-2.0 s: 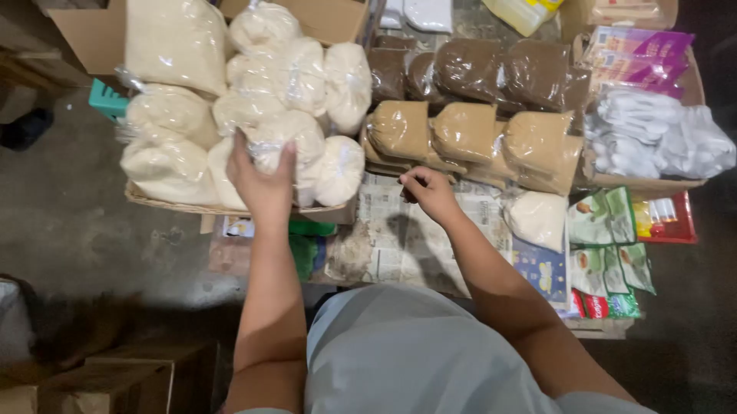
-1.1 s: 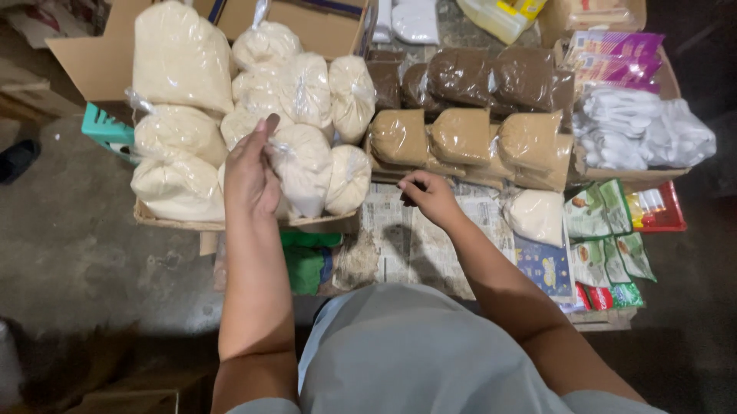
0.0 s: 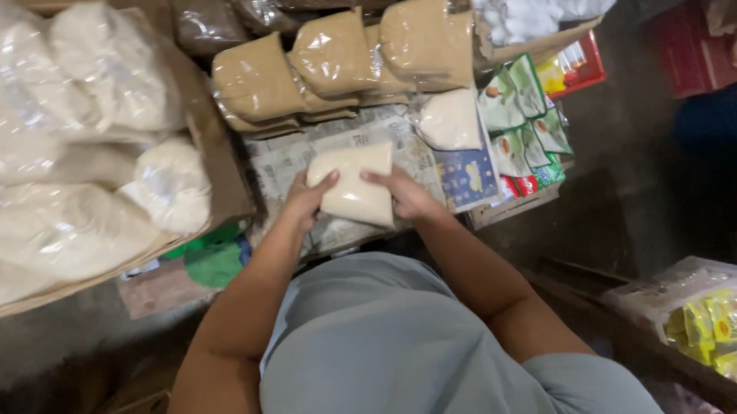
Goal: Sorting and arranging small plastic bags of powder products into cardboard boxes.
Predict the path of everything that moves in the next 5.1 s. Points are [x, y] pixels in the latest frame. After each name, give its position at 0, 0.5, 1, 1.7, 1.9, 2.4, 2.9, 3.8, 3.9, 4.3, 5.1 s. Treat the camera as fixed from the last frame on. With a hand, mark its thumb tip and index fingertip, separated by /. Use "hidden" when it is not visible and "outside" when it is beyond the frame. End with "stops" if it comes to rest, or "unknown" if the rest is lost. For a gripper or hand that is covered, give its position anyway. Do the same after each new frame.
small bag of cream powder: [352, 184] [385, 151] [392, 128] stops
small bag of cream powder: [121, 67] [121, 67] [121, 67] [121, 67] [121, 67] [122, 58] [25, 28] [332, 163] [327, 148] [329, 139] [330, 135]
left hand: [337, 173]/[320, 167] [346, 187]/[341, 183] [334, 194]/[335, 192] [179, 112]/[153, 90] [120, 81]/[54, 49] [81, 21]/[86, 26] outside [308, 193]/[298, 175] [311, 191]/[301, 175] [315, 186]/[306, 169] [100, 91]/[46, 102]
right hand: [366, 170]/[357, 160] [396, 158]/[398, 149] [390, 164]/[389, 150] [347, 130]/[344, 115] [295, 142]/[291, 125] [255, 182]/[247, 164] [244, 119]/[223, 103] [330, 164]/[333, 147] [328, 149]/[337, 128] [313, 175]/[300, 136] [303, 159]/[294, 133]

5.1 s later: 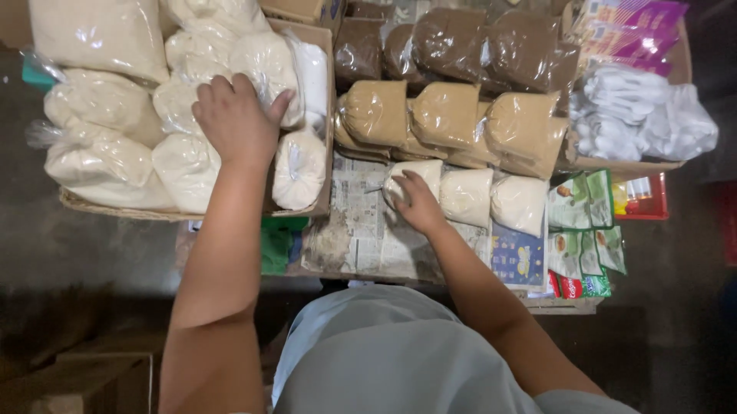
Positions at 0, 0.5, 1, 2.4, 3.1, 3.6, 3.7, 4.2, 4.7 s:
small bag of cream powder: [267, 74] [307, 83] [446, 182] [361, 181] [356, 178] [356, 178] [356, 178] [356, 178] hidden
small bag of cream powder: [298, 169] [298, 169] [298, 169] [298, 169] [298, 169] [298, 169] [298, 169] [289, 161] [393, 177]
left hand: [288, 96]/[247, 91] [294, 55]/[294, 72] [414, 169]/[379, 141] [374, 214]/[387, 199] [408, 223]/[419, 195] [404, 190]/[409, 169] [375, 183]/[380, 166] [280, 156]/[288, 146] [341, 139]/[375, 166]
right hand: [395, 199]/[396, 175] [398, 194]/[406, 167] [471, 190]/[455, 168] [408, 207]/[405, 173] [436, 224]/[445, 188] [437, 202]/[439, 186] [421, 201]/[422, 186] [379, 203]/[377, 184] [414, 207]/[397, 163]

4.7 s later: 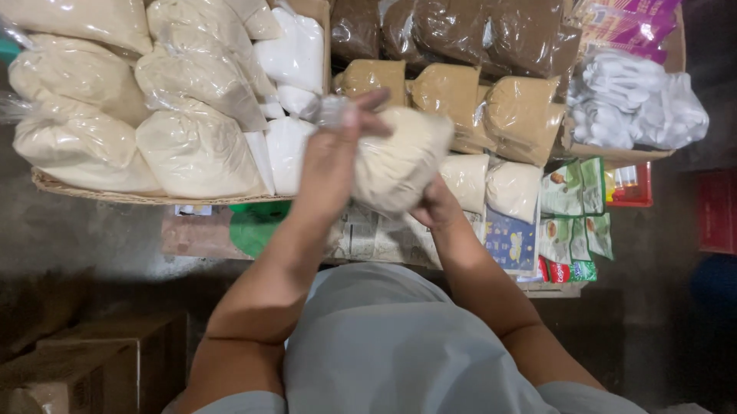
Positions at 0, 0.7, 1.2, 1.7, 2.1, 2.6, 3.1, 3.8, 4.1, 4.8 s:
small bag of cream powder: [397, 158] [365, 168] [357, 162] [346, 153] stops
bag of cream powder: [196, 149] [196, 149] [196, 149] [191, 145] [182, 138] [198, 144] [275, 152] [431, 215] [421, 169] [405, 153]
left hand: [350, 113]/[383, 144] [305, 154]/[288, 126] [262, 151]/[250, 130] [157, 107]/[114, 93] [192, 130]/[96, 82] [194, 158]/[138, 121] [267, 186]/[225, 118] [386, 221]/[378, 196] [362, 207]/[361, 172] [346, 185]/[350, 159]
right hand: [418, 189]/[399, 145] [373, 164]/[379, 153] [371, 157]/[389, 150] [324, 129]/[329, 104] [197, 182]/[209, 117] [206, 167]/[221, 129] [296, 169]/[312, 112] [436, 216]/[433, 211] [428, 178]/[433, 164] [384, 176]/[409, 140]

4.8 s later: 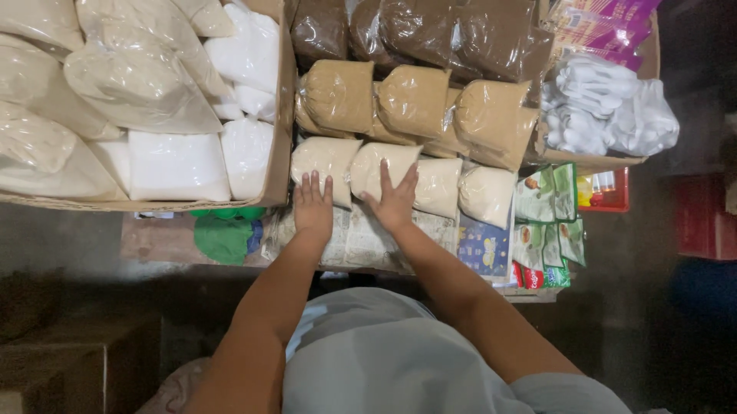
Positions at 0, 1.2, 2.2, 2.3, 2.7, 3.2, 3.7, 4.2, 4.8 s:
bag of cream powder: [140, 89] [153, 85] [154, 96] [160, 97] [223, 109] [439, 194] [440, 192] [437, 176] [431, 184]
left hand: [322, 203]/[327, 176] [109, 51]/[83, 42] [85, 49]/[108, 41] [76, 58]/[104, 45] [0, 64]/[54, 108] [391, 153]/[385, 144] [401, 221]/[379, 180] [401, 221]/[378, 182] [318, 127]/[316, 104]
right hand: [360, 194]/[386, 159] [215, 151]/[204, 109] [168, 136]/[123, 71] [179, 133]/[135, 55] [255, 181]/[295, 82] [449, 214]/[453, 189] [457, 193]/[450, 186] [410, 190]/[428, 156] [340, 178]/[353, 133]

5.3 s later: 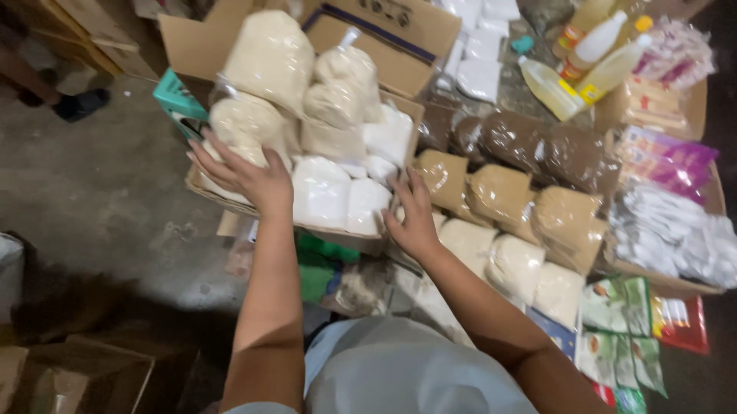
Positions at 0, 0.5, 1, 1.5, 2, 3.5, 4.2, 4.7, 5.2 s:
bag of cream powder: [234, 170] [250, 166] [354, 181] [456, 215] [525, 302] [565, 281] [556, 277] stops
left hand: [264, 147]/[214, 130] [250, 135]/[258, 144] [287, 118]/[307, 151] [449, 204]/[419, 181] [471, 285]/[456, 255] [493, 289]/[505, 256] [364, 150]/[359, 129] [352, 107]/[339, 75] [332, 104]/[330, 95]
right hand: [385, 212]/[392, 181] [334, 208]/[333, 179] [386, 172]/[359, 162] [480, 215]/[472, 203] [544, 295]/[547, 284] [525, 263]/[560, 247] [389, 200]/[398, 172] [353, 185]/[354, 161] [361, 192]/[360, 170]

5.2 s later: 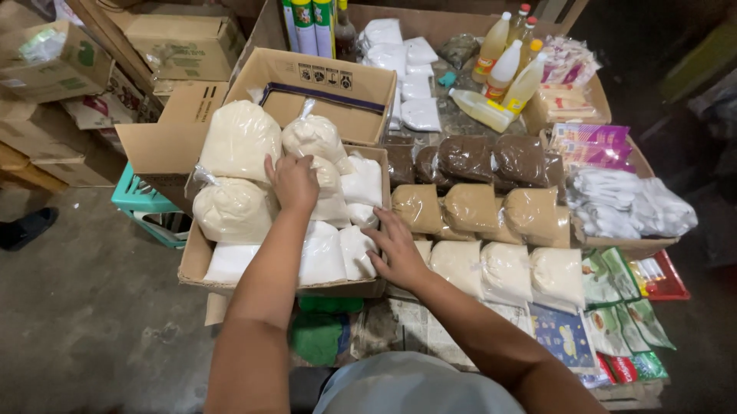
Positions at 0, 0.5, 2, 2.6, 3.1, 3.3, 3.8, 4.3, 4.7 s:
bag of cream powder: [325, 190] [335, 200] [426, 246] [424, 250] [432, 249] [432, 249] [432, 249] [432, 249] hidden
large bag of cream powder: [241, 141] [241, 141] [241, 141] [241, 141] [241, 141] [241, 141] [249, 138] [351, 131] [436, 208]
left hand: [314, 169]/[310, 161] [348, 184]/[332, 177] [447, 295]/[434, 258] [432, 279]/[428, 251] [362, 181]/[348, 158] [322, 170]/[310, 127] [283, 90]/[277, 94] [322, 79]/[337, 86] [424, 155]/[421, 163]
right hand: [370, 251]/[365, 230] [377, 258]/[373, 238] [429, 247]/[436, 247] [437, 246]/[451, 259] [399, 207]/[404, 214] [367, 215]/[374, 219] [367, 227]/[370, 225] [383, 184]/[373, 177] [454, 199]/[422, 203]

